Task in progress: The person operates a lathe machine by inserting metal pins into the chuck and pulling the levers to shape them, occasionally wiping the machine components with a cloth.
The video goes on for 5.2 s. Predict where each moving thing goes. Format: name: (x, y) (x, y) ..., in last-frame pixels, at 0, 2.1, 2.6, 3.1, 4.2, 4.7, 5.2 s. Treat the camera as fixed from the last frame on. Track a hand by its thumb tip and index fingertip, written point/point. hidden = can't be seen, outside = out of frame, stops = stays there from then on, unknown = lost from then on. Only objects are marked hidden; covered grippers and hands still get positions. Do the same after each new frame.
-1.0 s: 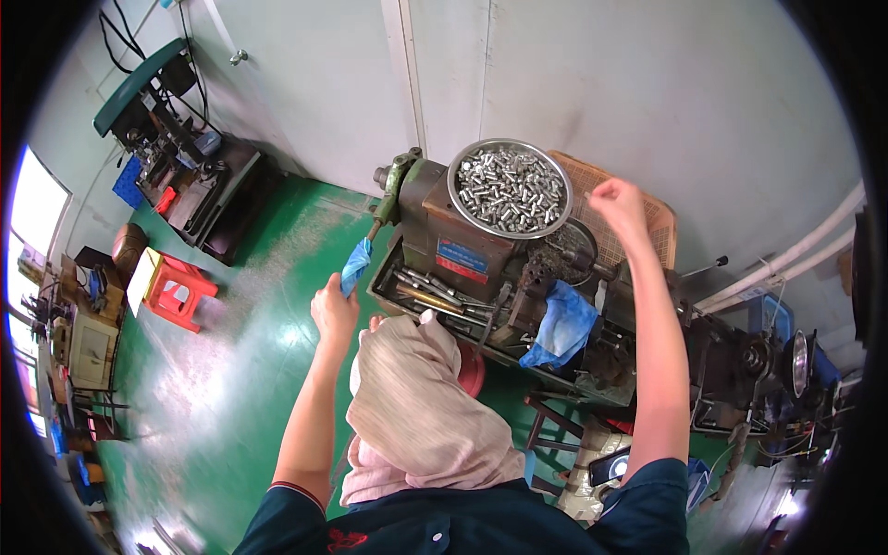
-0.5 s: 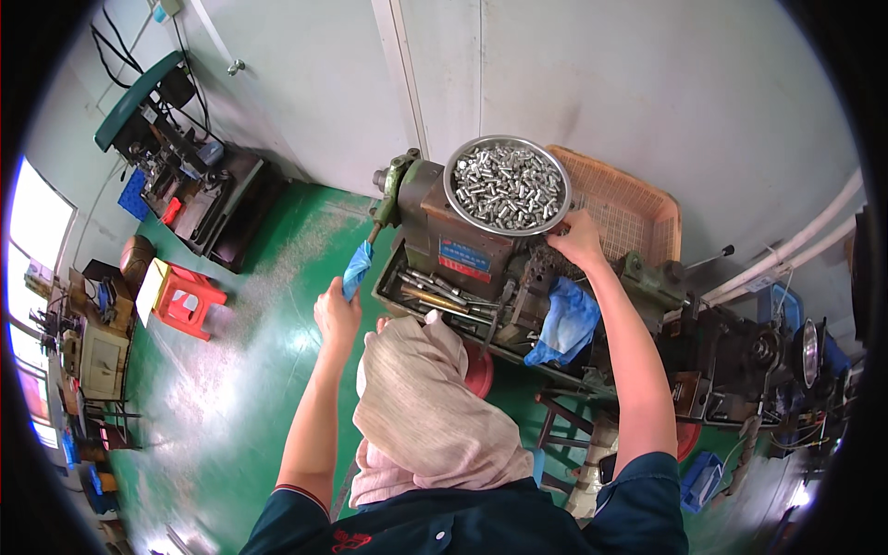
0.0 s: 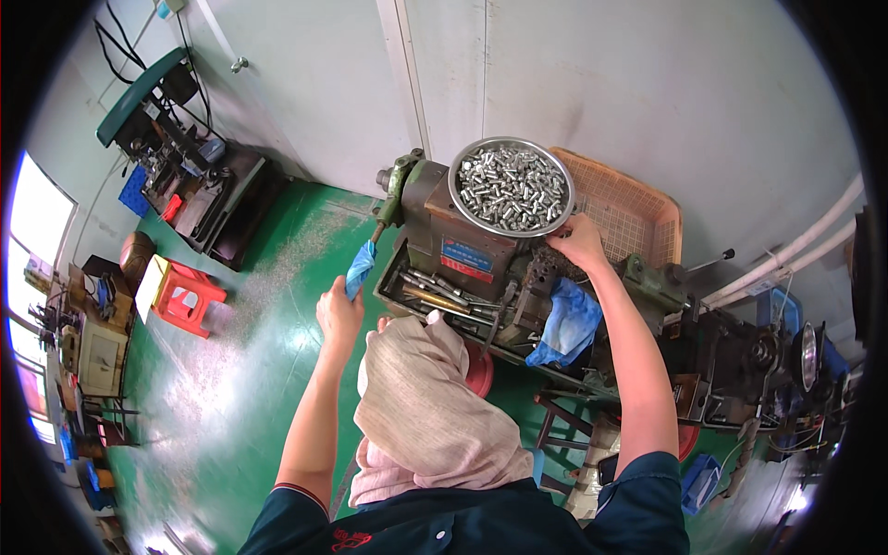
lathe lever with blue-wrapped handle: (362, 264) (335, 250) (334, 250) (335, 251) (336, 250) (339, 251) (362, 264)
metal lever with black knob: (710, 262) (699, 302) (699, 301) (697, 302) (713, 277) (707, 248) (707, 248)
left hand: (358, 289)/(347, 289) (317, 275)/(314, 273) (318, 275)/(315, 271) (318, 275)/(317, 269) (318, 272)/(317, 269) (321, 275)/(318, 273) (353, 291)/(348, 288)
right hand: (552, 240)/(553, 235) (712, 318)/(722, 337) (711, 319)/(721, 339) (711, 320)/(720, 341) (718, 276)/(732, 270) (552, 237)/(553, 231) (550, 238)/(552, 233)

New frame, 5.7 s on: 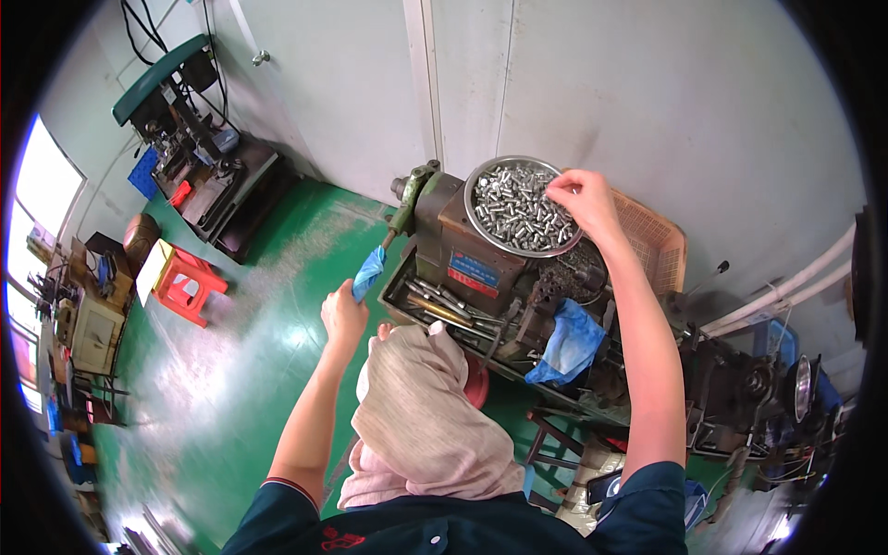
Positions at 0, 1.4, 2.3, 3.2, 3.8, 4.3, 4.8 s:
lathe lever with blue-wrapped handle: (370, 269) (366, 268) (313, 232) (339, 255) stops
metal lever with black knob: (708, 276) (708, 276) (708, 276) (697, 331) (696, 331) (697, 333) (710, 309)
small metal pin: (544, 191) (561, 253) hidden hidden hidden hidden hidden
left hand: (357, 296)/(354, 294) (357, 296)/(351, 290) (306, 251)/(299, 238) (320, 277)/(321, 270) stops
right hand: (553, 191)/(556, 189) (555, 263)/(554, 255) (662, 252)/(671, 254) (709, 350)/(717, 369) (709, 350)/(715, 370) (707, 351)/(714, 371) (716, 307)/(730, 304)

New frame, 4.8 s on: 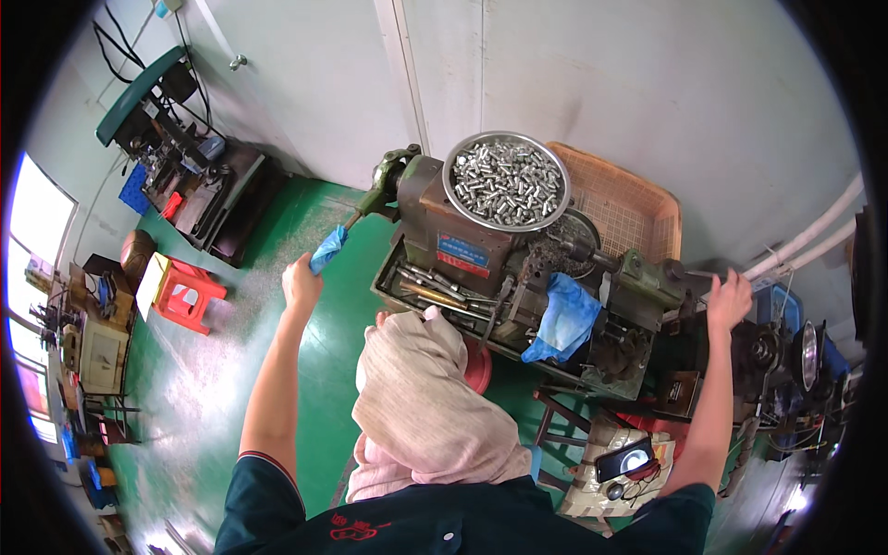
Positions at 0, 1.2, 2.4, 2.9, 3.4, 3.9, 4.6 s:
lathe lever with blue-wrapped handle: (330, 247) (357, 259) (357, 259) (356, 259) (332, 251) (329, 248) hidden
metal lever with black knob: (706, 275) (704, 253) (704, 253) (704, 253) (704, 253) (703, 264) (694, 297)
small metal pin: hidden (597, 179) (555, 227) (547, 232) hidden hidden hidden
left hand: (312, 271)/(312, 266) (346, 290)/(343, 286) (346, 289)/(342, 283) (346, 288)/(342, 283) (315, 279)/(316, 274) (311, 275)/(312, 269) unknown
right hand: (713, 273)/(726, 268) (588, 181)/(592, 177) (557, 228)/(557, 221) (544, 237)/(543, 229) (543, 232)/(545, 223) (701, 252)/(710, 256) (708, 316)/(718, 336)

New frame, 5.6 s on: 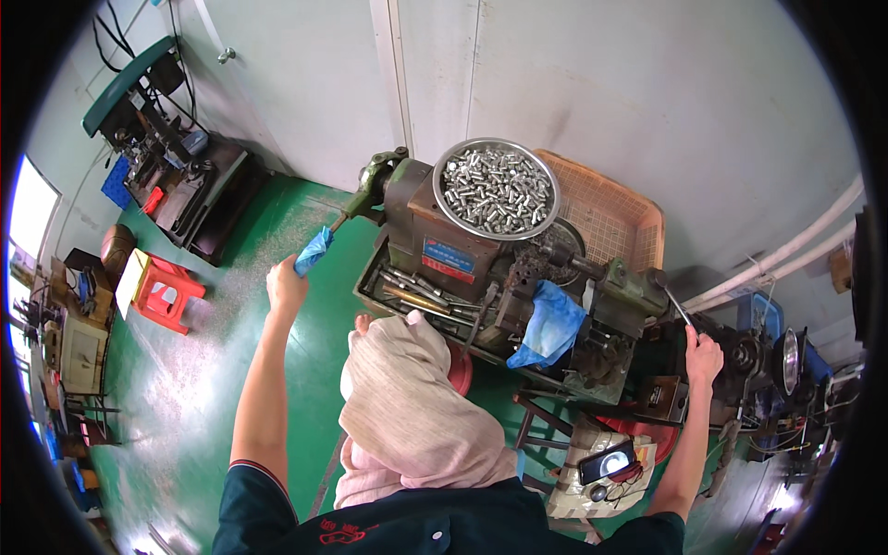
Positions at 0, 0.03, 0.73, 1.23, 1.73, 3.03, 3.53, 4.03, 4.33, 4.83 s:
lathe lever with blue-wrapped handle: (316, 247) (316, 247) (316, 247) (344, 260) (342, 261) (342, 262) (341, 260) (325, 254) (316, 247) (314, 248)
metal lever with black knob: (679, 307) (678, 306) (692, 263) (692, 263) (692, 263) (692, 263) (692, 263) (692, 263) (692, 263) (682, 301)
small metal pin: hidden hidden hidden hidden (507, 177) (538, 237) (536, 237) hidden hidden hidden
left hand: (298, 272)/(299, 265) (297, 272)/(298, 266) (296, 274)/(298, 269) (329, 293)/(327, 288) (330, 294)/(328, 288) (332, 291)/(328, 288) (333, 290)/(328, 288) (309, 283)/(309, 276) (294, 275)/(297, 270) (296, 275)/(297, 269)
right hand: (691, 326)/(700, 345) (691, 326)/(700, 345) (538, 236)/(540, 228) (532, 239)/(533, 230) (521, 178)/(522, 172) (538, 242)/(537, 232) (535, 243)/(535, 236) (531, 239)/(533, 227) (627, 221)/(628, 222) (699, 313)/(707, 325)

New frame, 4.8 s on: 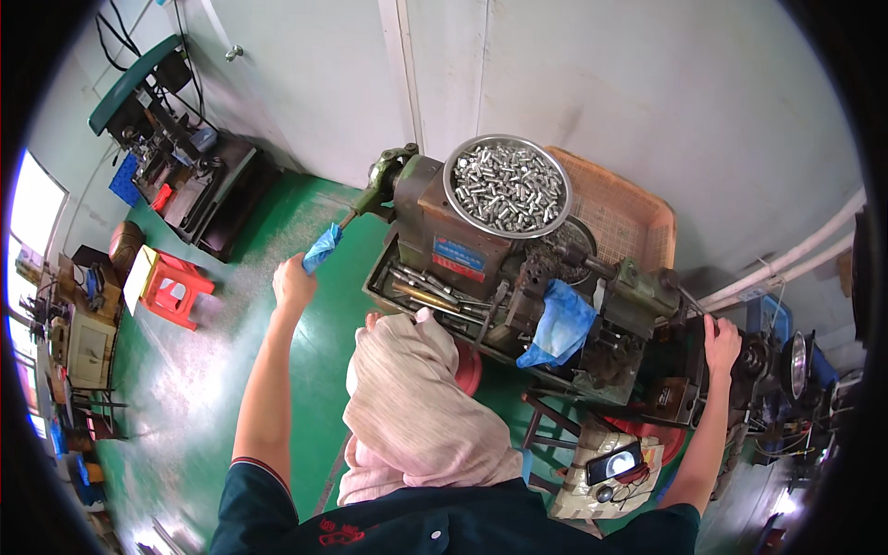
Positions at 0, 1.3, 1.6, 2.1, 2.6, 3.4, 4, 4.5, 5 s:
lathe lever with blue-wrapped handle: (323, 246) (326, 244) (326, 244) (326, 244) (331, 249) (350, 257) stops
metal lever with black knob: (692, 302) (690, 310) (689, 310) (700, 248) stops
small metal pin: hidden hidden hidden hidden hidden (543, 194) (587, 191) (551, 237) hidden
left hand: (305, 272)/(306, 267) (307, 270)/(309, 263) (307, 270)/(309, 262) (304, 270)/(307, 263) (313, 279)/(314, 274) (340, 290)/(337, 285) stops
right hand: (709, 315)/(717, 328) (701, 328)/(710, 346) (702, 328)/(710, 347) (686, 250)/(695, 241) (544, 239)/(544, 230) (556, 194)/(559, 192) (589, 190)/(591, 185) (549, 242)/(550, 236) (541, 240)/(542, 232)

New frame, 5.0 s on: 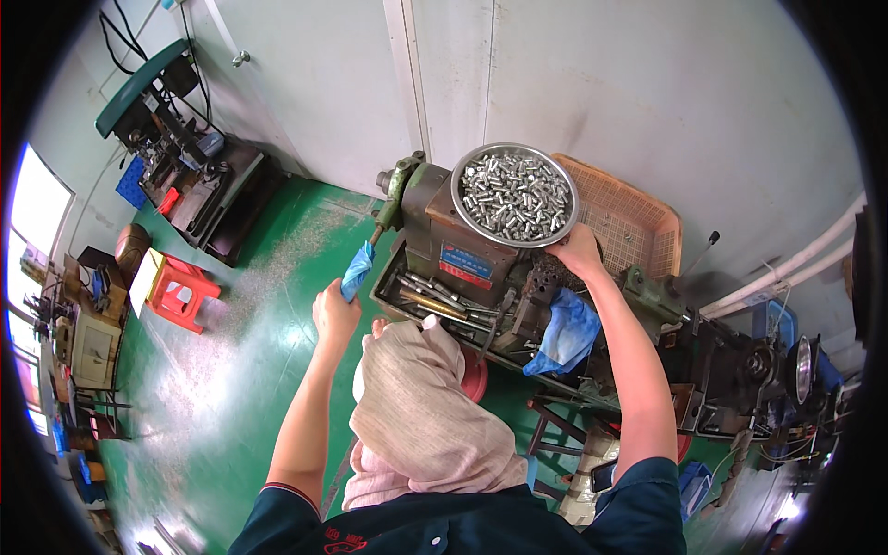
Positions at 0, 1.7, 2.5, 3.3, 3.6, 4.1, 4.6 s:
lathe lever with blue-wrapped handle: (359, 265) (332, 252) (332, 250) (328, 252) (340, 259) (359, 265) (359, 264)
metal lever with black knob: (701, 254) (694, 312) (694, 313) (701, 253) stops
left hand: (351, 294)/(345, 293) (314, 277)/(315, 271) (314, 275)/(316, 267) (310, 277)/(312, 272) (325, 286)/(326, 281) (347, 296)/(345, 286) (349, 294)/(346, 283)
right hand: (547, 247)/(549, 239) (707, 330)/(717, 349) (705, 332)/(715, 351) (565, 242)/(568, 233) (547, 248)/(548, 239) (605, 216)/(608, 218) (688, 212)/(659, 189)

